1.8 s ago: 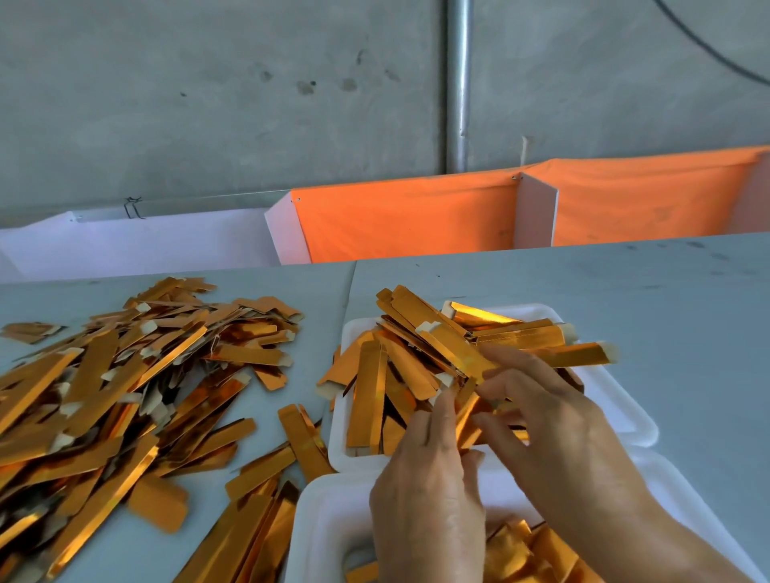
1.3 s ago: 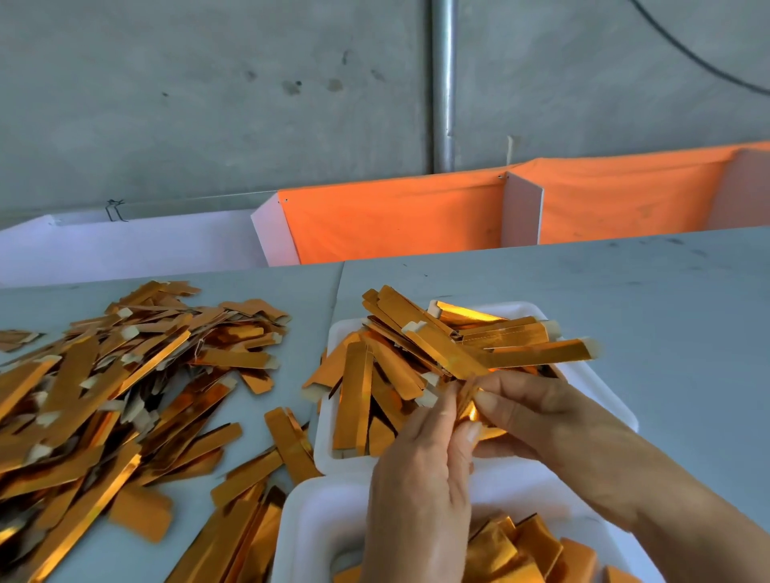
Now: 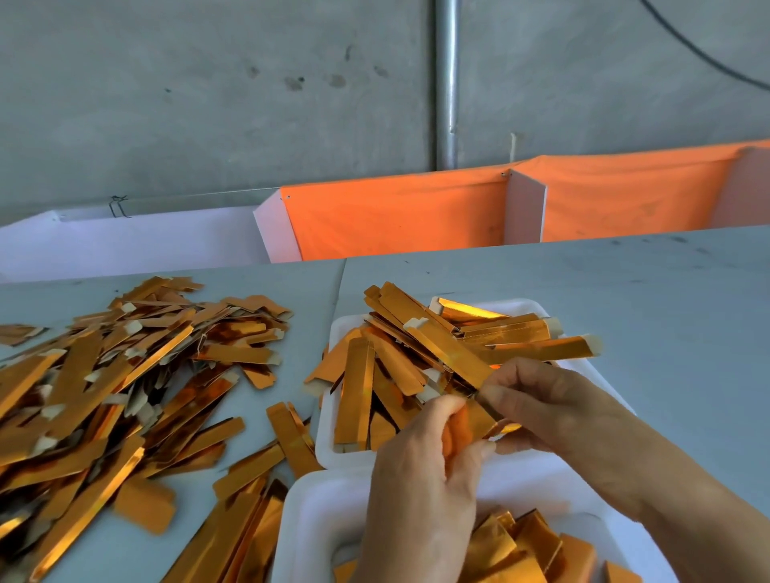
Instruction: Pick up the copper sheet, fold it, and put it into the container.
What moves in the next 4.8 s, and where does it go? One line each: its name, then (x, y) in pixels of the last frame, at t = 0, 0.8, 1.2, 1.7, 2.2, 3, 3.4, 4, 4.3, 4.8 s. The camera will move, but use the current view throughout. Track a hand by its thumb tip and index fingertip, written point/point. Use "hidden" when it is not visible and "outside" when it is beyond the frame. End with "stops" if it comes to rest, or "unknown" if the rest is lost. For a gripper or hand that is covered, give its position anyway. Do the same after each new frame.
copper foil box sheet: (474, 423) (481, 440) (477, 435) (480, 442) (484, 448) (487, 451) (491, 445) (492, 446) (487, 465) (499, 544)
left hand: (494, 427)/(472, 382) (515, 457)/(503, 394) (497, 450)/(496, 399) (503, 457)/(499, 402) (501, 457)/(499, 405) (497, 454)/(498, 389) (505, 457)/(506, 397) (507, 461)/(508, 399) (513, 478)/(513, 428) (444, 421)/(452, 393)
right hand: (478, 394)/(475, 406) (511, 439)/(507, 435) (510, 415)/(488, 414) (494, 436)/(495, 426) (500, 440)/(493, 429) (492, 435)/(490, 428) (495, 419)/(500, 424) (506, 428)/(502, 425) (488, 419)/(496, 424) (481, 394)/(467, 404)

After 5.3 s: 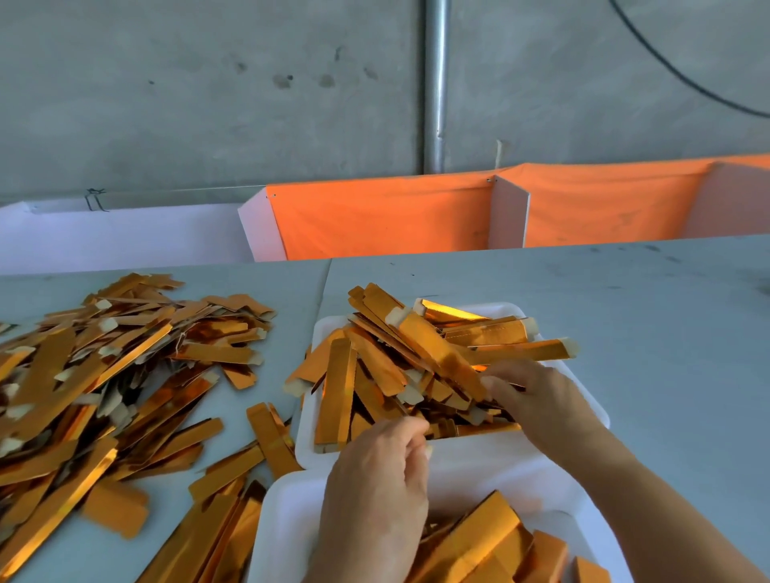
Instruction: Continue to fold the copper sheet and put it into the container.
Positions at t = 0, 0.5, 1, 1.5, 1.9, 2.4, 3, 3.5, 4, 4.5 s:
copper foil box sheet: (440, 353) (373, 379) (427, 396) (452, 415) (454, 416) (448, 417) (458, 426) (458, 426) (469, 439) (461, 436)
left hand: (422, 419)/(431, 385) (339, 369)/(370, 347) (411, 399)/(409, 341) (437, 418)/(444, 380) (484, 430)/(453, 369) (479, 436)/(457, 382) (480, 426)/(455, 368) (466, 423)/(452, 361) (461, 422)/(468, 385) (483, 442)/(470, 416)
right hand: (480, 374)/(476, 392) (433, 421)/(424, 423) (460, 366)/(454, 349) (465, 391)/(464, 371) (470, 396)/(457, 367) (460, 396)/(456, 370) (453, 410)/(442, 380) (468, 414)/(458, 392) (469, 416)/(466, 406) (470, 415)/(464, 403)

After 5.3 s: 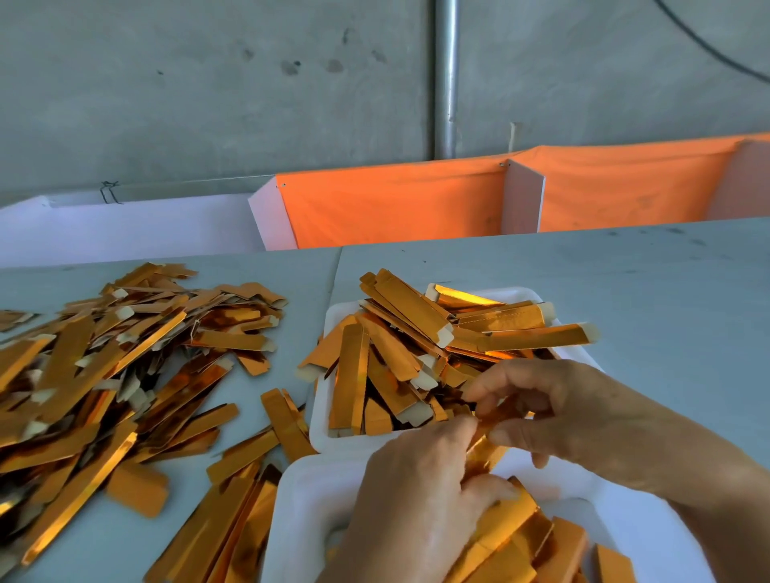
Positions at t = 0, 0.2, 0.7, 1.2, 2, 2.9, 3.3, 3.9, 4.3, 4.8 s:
copper foil box sheet: (484, 447) (492, 450) (486, 423) (490, 415) (478, 428) (479, 422) (478, 430) (477, 427) (471, 427) (471, 433)
left hand: (533, 476)/(491, 429) (522, 460)/(488, 424) (508, 429)/(487, 377) (510, 422)/(503, 373) (509, 437)/(510, 396) (516, 443)/(511, 370) (519, 449)/(524, 390) (517, 450)/(517, 382) (508, 448)/(516, 391) (506, 453)/(518, 394)
right hand: (481, 433)/(460, 404) (480, 427)/(458, 399) (492, 399)/(473, 367) (530, 387)/(520, 387) (512, 407)/(515, 405) (510, 359)/(506, 394) (497, 417)/(516, 408) (513, 420)/(515, 406) (527, 390)/(496, 394) (504, 420)/(509, 412)

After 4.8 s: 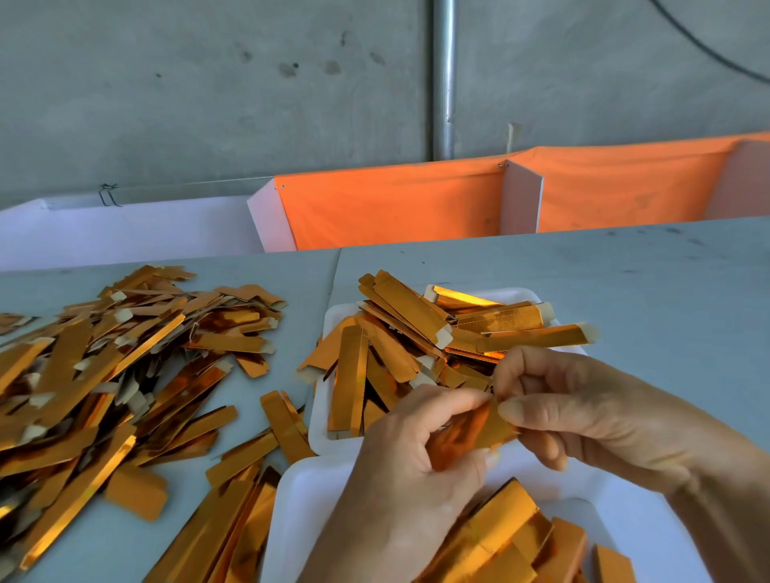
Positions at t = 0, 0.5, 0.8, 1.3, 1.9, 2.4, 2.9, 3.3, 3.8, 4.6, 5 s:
copper foil box sheet: (470, 434) (468, 435) (470, 432) (478, 429) (494, 429) (468, 368) (449, 395) (484, 404) (473, 407) (487, 400) (485, 412)
left hand: (505, 454)/(517, 395) (501, 453)/(502, 384) (488, 442)/(495, 379) (501, 443)/(501, 378) (518, 452)/(517, 383) (467, 413)/(421, 301) (462, 406)/(454, 359) (466, 400)/(493, 357) (502, 426)/(482, 350) (501, 422)/(493, 341) (512, 431)/(510, 362)
right hand: (503, 421)/(507, 413) (494, 416)/(499, 408) (484, 415)/(492, 409) (500, 408)/(496, 401) (512, 398)/(524, 411) (503, 439)/(485, 409) (470, 444)/(463, 409) (501, 360)/(484, 372) (496, 371)/(494, 385) (533, 405)/(497, 385) (499, 411)/(512, 407)

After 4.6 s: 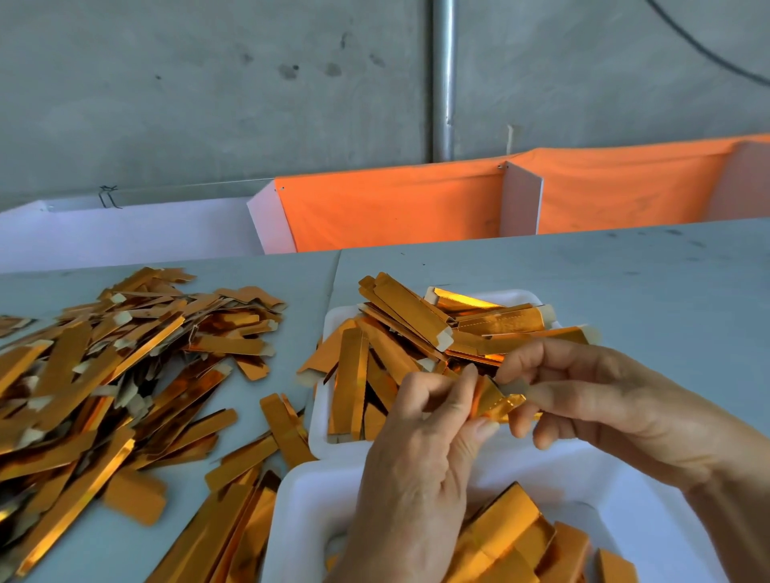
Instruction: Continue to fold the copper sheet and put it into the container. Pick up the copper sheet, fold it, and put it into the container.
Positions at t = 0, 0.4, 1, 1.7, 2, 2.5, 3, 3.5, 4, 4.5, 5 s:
copper foil box sheet: (488, 404) (487, 416) (484, 413) (490, 412) (507, 421) (523, 430) (517, 511) (494, 497) stops
copper sheet with gray inside: hidden hidden hidden hidden hidden hidden hidden hidden (497, 345) (535, 342) (521, 334)
left hand: (503, 427)/(495, 345) (514, 436)/(512, 366) (504, 428)/(498, 410) (499, 433)/(495, 412) (498, 441)/(503, 418) (518, 447)/(520, 417) (543, 476)/(517, 471) (428, 402)/(436, 392) (421, 402)/(430, 378) (428, 399)/(428, 348) (442, 390)/(419, 338)
right hand: (535, 410)/(499, 389) (501, 415)/(514, 411) (502, 400)/(502, 401) (509, 412)/(506, 401) (502, 419)/(499, 401) (530, 417)/(507, 405) (505, 385)/(506, 396) (461, 398)/(467, 410) (535, 356)/(507, 350) (623, 319)/(593, 292) (602, 308)/(584, 300)

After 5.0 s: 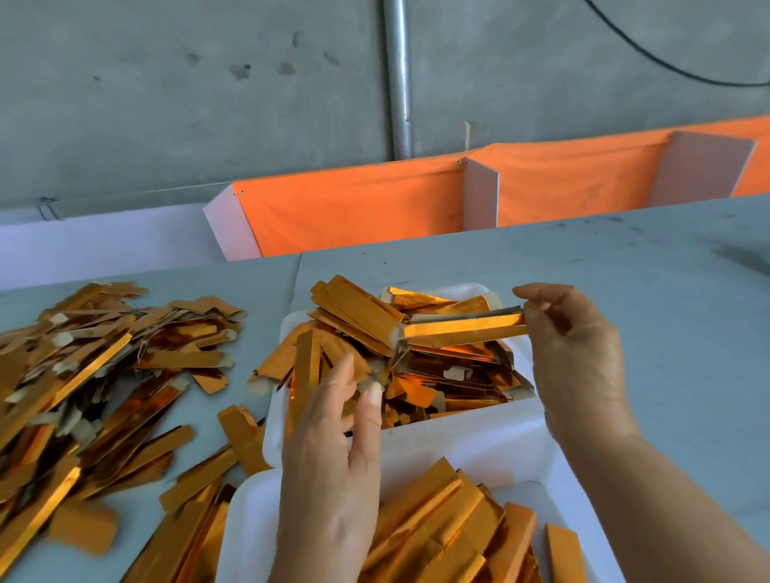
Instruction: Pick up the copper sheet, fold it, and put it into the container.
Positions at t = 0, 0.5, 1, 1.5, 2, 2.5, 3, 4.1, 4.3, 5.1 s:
copper sheet with gray inside: (463, 327) (424, 419) (395, 390) (399, 384) (391, 381) (391, 389) (437, 409) (443, 446) (445, 447) (429, 430)
left hand: (382, 388)/(363, 339) (423, 440)/(429, 390) (404, 412)/(414, 379) (395, 412)/(408, 362) (390, 406)/(407, 363) (408, 401)/(371, 342) (411, 394)/(426, 362) (402, 396)/(430, 430) (419, 412)/(428, 402) (405, 391)/(422, 377)
right hand: (535, 297)/(516, 291) (446, 348)/(428, 343) (435, 393)/(433, 377) (408, 418)/(417, 418) (402, 391)/(412, 371) (409, 406)/(408, 375) (434, 354)/(419, 330) (433, 379)/(438, 384) (429, 383)/(430, 386) (454, 334)/(432, 317)

